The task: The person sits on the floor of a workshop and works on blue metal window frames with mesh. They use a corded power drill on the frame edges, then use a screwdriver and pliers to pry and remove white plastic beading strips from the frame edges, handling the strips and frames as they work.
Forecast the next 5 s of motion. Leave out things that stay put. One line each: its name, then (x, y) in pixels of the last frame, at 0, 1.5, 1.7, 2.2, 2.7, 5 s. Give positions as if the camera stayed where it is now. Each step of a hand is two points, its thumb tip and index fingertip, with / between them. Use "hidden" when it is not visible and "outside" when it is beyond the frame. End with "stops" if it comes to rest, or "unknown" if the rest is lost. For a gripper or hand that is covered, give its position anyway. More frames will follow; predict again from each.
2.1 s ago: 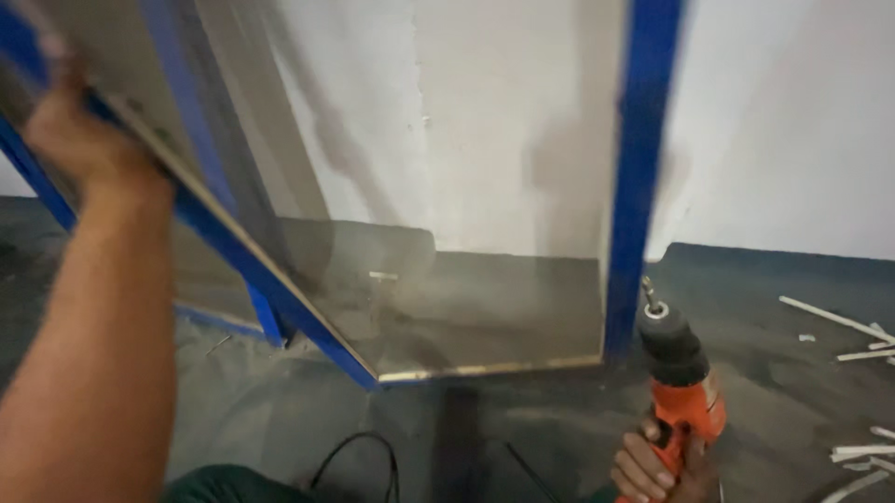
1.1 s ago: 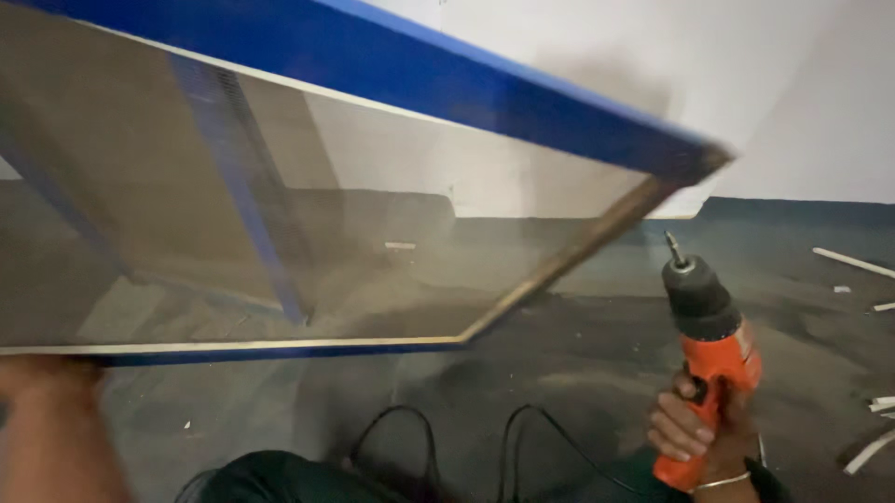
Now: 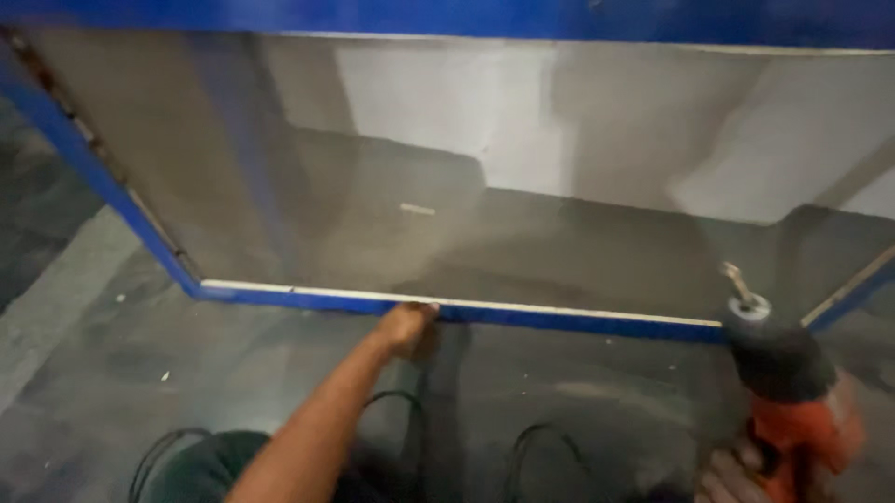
blue window frame with mesh: (468, 182) (470, 175) (474, 176) (463, 176) (492, 174) hidden
orange corded power drill: (800, 412) (469, 278) (478, 273) (426, 260) (403, 248) (664, 384)
left hand: (436, 294)/(438, 309) (331, 303)/(291, 296) (332, 303)/(288, 295) (333, 304)/(289, 291) (351, 311)/(337, 306) unknown
right hand: (815, 472)/(756, 429) (461, 312)/(481, 317) (473, 312)/(493, 316) (457, 279)/(466, 262) (432, 282)/(444, 276) (681, 437)/(639, 432)

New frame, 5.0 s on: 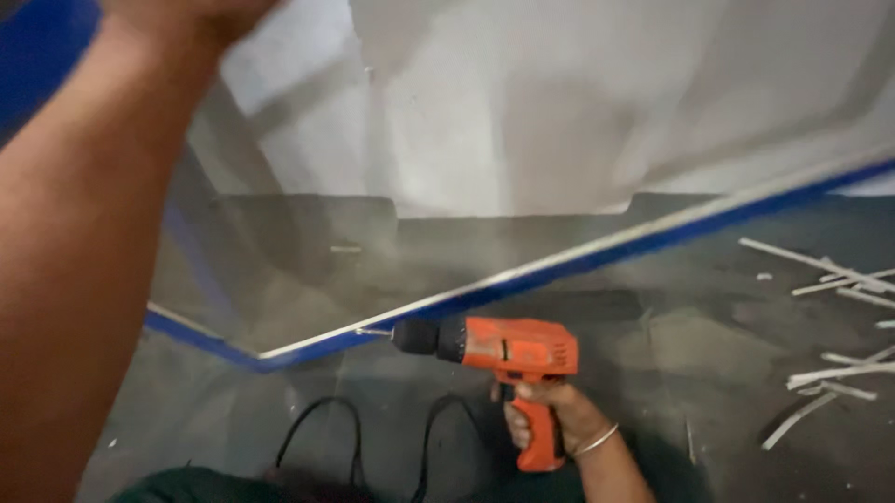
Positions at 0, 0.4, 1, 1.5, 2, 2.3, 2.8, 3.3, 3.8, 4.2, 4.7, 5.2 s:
blue window frame with mesh: hidden (394, 103) (415, 145) (416, 167) (425, 175) (426, 174) (417, 170) (420, 161) (420, 161) (420, 161) (429, 172) (434, 161)
orange corded power drill: (510, 349) (517, 344) (541, 326) (590, 311) (580, 308) (571, 303) (538, 272) (530, 270) (583, 284) (562, 312) (440, 306) (395, 288)
right hand: (520, 387)/(500, 393) (524, 384)/(503, 389) (538, 366)/(524, 362) (581, 350)/(592, 346) (573, 347)/(582, 341) (575, 340)/(585, 330) (556, 303)/(561, 300) (545, 305)/(560, 304) (593, 332)/(601, 326) (554, 353)/(563, 340) (438, 341)/(443, 325) (412, 322)/(420, 317)

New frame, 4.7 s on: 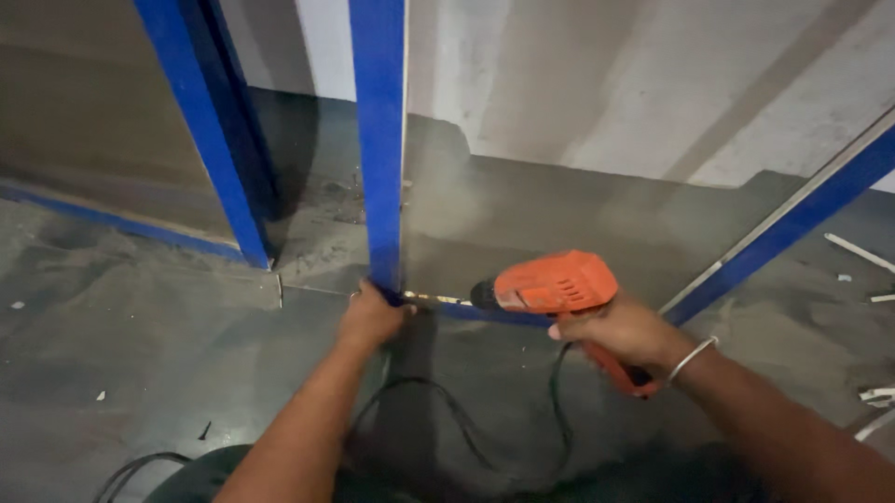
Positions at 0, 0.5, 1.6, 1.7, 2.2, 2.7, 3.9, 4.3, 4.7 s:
blue window frame with mesh: (594, 112) (612, 98) (612, 98) (612, 98) (614, 98) (592, 106) (613, 75) (618, 65) (618, 65)
orange corded power drill: (555, 285) (498, 256) (612, 334) (621, 362) (577, 277) (556, 271) (593, 276) (624, 343) (573, 373)
left hand: (413, 309)/(357, 278) (400, 306)/(392, 306) (450, 329)/(428, 315) (417, 357)/(393, 330) (414, 234)/(366, 193) (411, 240)/(366, 198) (390, 229)/(399, 202) (415, 294)/(421, 277) (361, 335)/(339, 319)
right hand: (554, 329)/(552, 307) (530, 303)/(535, 296) (609, 377)/(607, 381) (610, 402)/(603, 407) (556, 318)/(539, 321) (533, 311)/(517, 317) (573, 316)/(555, 323) (606, 376)/(589, 383) (564, 375)/(551, 405)

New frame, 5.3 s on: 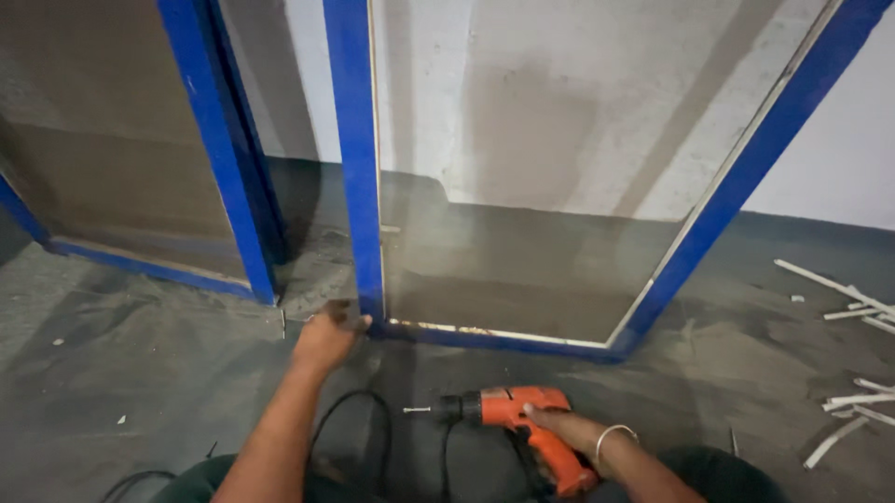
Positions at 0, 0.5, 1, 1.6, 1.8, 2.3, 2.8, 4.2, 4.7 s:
blue window frame with mesh: (552, 126) (559, 102) (495, 91) (413, 204) (412, 197) stops
orange corded power drill: (520, 409) (520, 404) (520, 404) (520, 404) (520, 404) (519, 399) (480, 275) (376, 234) (377, 240)
left hand: (373, 317)/(344, 296) (342, 169)/(371, 170) (291, 202)/(278, 200) (430, 314)/(435, 317) (429, 316)/(415, 316) (420, 314)/(411, 311) (380, 296)/(374, 323) (378, 304)/(366, 313) (404, 305)/(388, 297)
right hand: (527, 407)/(533, 440) (784, 128)/(741, 143) (663, 50)/(697, 32) (542, 109)/(584, 58) (587, 106)/(613, 75) (534, 406)/(536, 433) (492, 309)/(515, 321) (393, 267)/(414, 268) (391, 275)/(411, 275)

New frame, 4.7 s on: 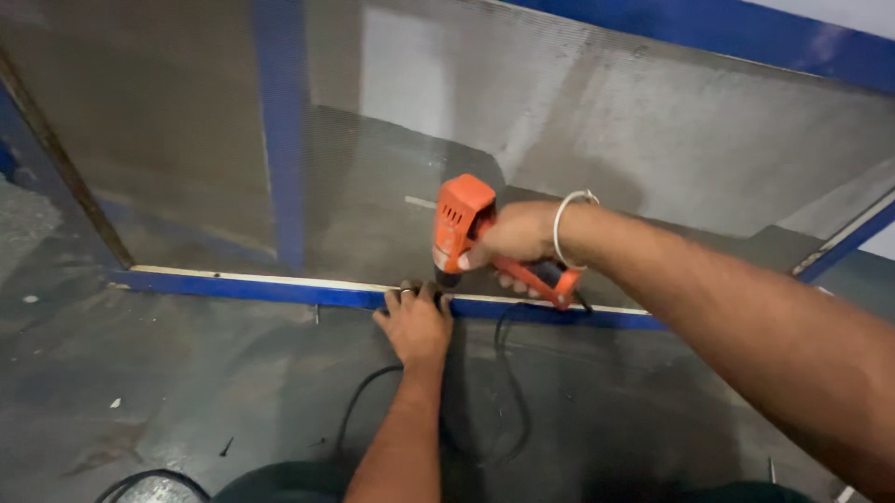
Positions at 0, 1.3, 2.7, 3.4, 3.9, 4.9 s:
blue window frame with mesh: (468, 161) (478, 178) (598, 205) (646, 230) stops
orange corded power drill: (461, 226) (629, 371) (488, 243) (473, 226) (612, 372) (350, 441)
left hand: (448, 293)/(430, 282) (348, 266)/(351, 282) (400, 300)/(394, 315) (414, 304)/(385, 292) (432, 311)/(409, 309) (310, 434)/(352, 370)
right hand: (465, 268)/(483, 269) (620, 393)/(602, 399) (495, 284)/(503, 286) (481, 260)/(489, 263) (606, 389)/(588, 409) (284, 396)/(285, 398)

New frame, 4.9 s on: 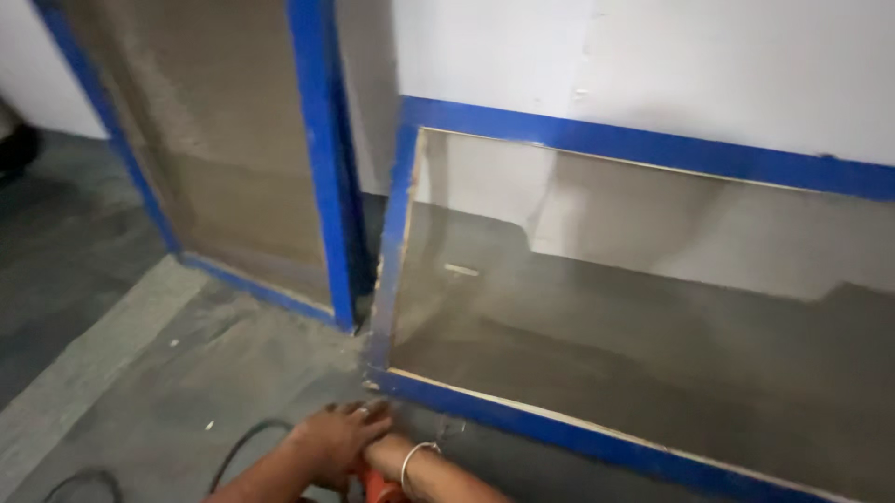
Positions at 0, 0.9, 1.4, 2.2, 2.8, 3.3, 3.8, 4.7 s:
blue window frame with mesh: (671, 300) (671, 300) (715, 308) (680, 279) (690, 259) (717, 270) (743, 262) (706, 268)
yellow screwdriver with green handle: outside outside outside outside outside outside outside (578, 441)
blue-handled pliers: hidden hidden hidden hidden hidden outside outside (578, 493)
left hand: (350, 478)/(392, 423) (258, 471)/(249, 447) (410, 385)/(379, 359) (357, 295)/(379, 286) (394, 255)/(410, 238) (496, 304)/(484, 287) (513, 377)/(503, 334) outside/(517, 424)
right hand: (327, 436)/(332, 440) (624, 438)/(635, 433) (435, 440)/(447, 420) (643, 436)/(643, 436) (607, 419)/(627, 416) outside outside (581, 466)/(576, 446)

